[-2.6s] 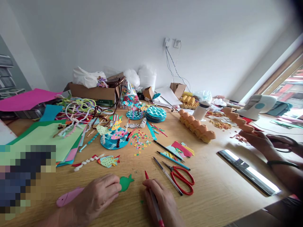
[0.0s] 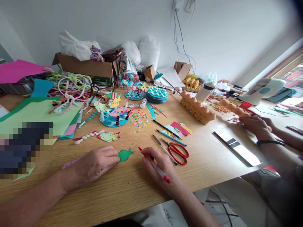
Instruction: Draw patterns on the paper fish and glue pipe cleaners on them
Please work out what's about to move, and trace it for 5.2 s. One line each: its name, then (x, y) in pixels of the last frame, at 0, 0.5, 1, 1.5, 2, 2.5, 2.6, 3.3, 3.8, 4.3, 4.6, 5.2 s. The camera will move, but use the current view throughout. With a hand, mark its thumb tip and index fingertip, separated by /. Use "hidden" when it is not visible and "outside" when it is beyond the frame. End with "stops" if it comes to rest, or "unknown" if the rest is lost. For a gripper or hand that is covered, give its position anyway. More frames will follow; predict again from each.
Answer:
red pen: (154, 165) (147, 159) (148, 160) (156, 165) (147, 164) (145, 164) (145, 165) (142, 163) (141, 164) stops
left hand: (116, 160)/(120, 165) (116, 159)/(120, 166) (114, 161)/(120, 165) (112, 161)/(123, 165) (112, 162)/(121, 165) (114, 164)/(124, 166) (114, 164)/(124, 166) (110, 167)/(123, 168) (111, 166)/(123, 168) stops
right hand: (144, 158)/(141, 159) (133, 157)/(131, 155) (135, 156)/(133, 157) (143, 158)/(142, 159) (133, 160)/(133, 160) (132, 160)/(132, 160) (132, 161)/(132, 161) (130, 159)/(130, 159) (131, 160)/(129, 160) stops

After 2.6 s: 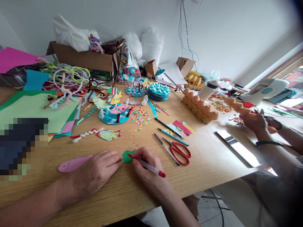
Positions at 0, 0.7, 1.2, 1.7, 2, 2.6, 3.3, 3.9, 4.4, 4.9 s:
red pen: (147, 165) (144, 163) (143, 165) (142, 164) (142, 164) (142, 165) (142, 166) (143, 167) (162, 176) (155, 163)
left hand: (115, 164)/(125, 166) (110, 167)/(123, 167) (111, 167)/(124, 168) (112, 166)/(124, 167) (113, 166)/(125, 167) (113, 166)/(125, 167) (110, 166)/(123, 168) (111, 168)/(124, 168) (109, 167)/(125, 166) (108, 167)/(125, 167)
right hand: (134, 161)/(133, 161) (132, 159)/(132, 160) (132, 160)/(130, 161) (132, 159)/(130, 161) (132, 159)/(129, 160) (132, 160)/(129, 161) (132, 161)/(129, 162) (133, 161)/(130, 163) (147, 157)/(144, 161) (157, 156)/(150, 155)

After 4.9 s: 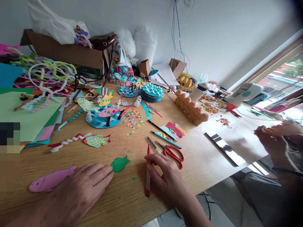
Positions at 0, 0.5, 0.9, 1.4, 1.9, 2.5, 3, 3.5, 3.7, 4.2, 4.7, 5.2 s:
red pen: (148, 170) (153, 159) (157, 171) (155, 158) (137, 176) (135, 176) (135, 176) (136, 177) stops
left hand: (95, 180)/(115, 177) (97, 177)/(115, 177) (98, 178)/(115, 179) (99, 175)/(114, 178) (100, 176)/(113, 178) (100, 176)/(114, 178) (99, 177)/(113, 178) (100, 178)/(115, 176) (101, 177)/(114, 176) (100, 177)/(113, 176) stops
right hand: (150, 162)/(142, 161) (153, 159)/(146, 153) (150, 158)/(147, 157) (142, 157)/(143, 155) (122, 171)/(122, 173) (122, 170)/(118, 173) stops

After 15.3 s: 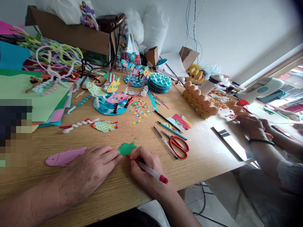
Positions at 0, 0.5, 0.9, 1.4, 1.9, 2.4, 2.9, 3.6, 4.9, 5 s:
red pen: (148, 169) (148, 168) (148, 168) (149, 168) (152, 165) (149, 166) (149, 166) (150, 165) (152, 162) (152, 160)
right hand: (135, 161)/(132, 163) (135, 161)/(133, 163) (135, 161)/(132, 162) (136, 159)/(133, 161) (137, 158)/(137, 159) (136, 160)/(134, 160) (135, 159)/(133, 159) (137, 159)/(136, 160) (138, 157)/(137, 157) (137, 157)/(136, 156)

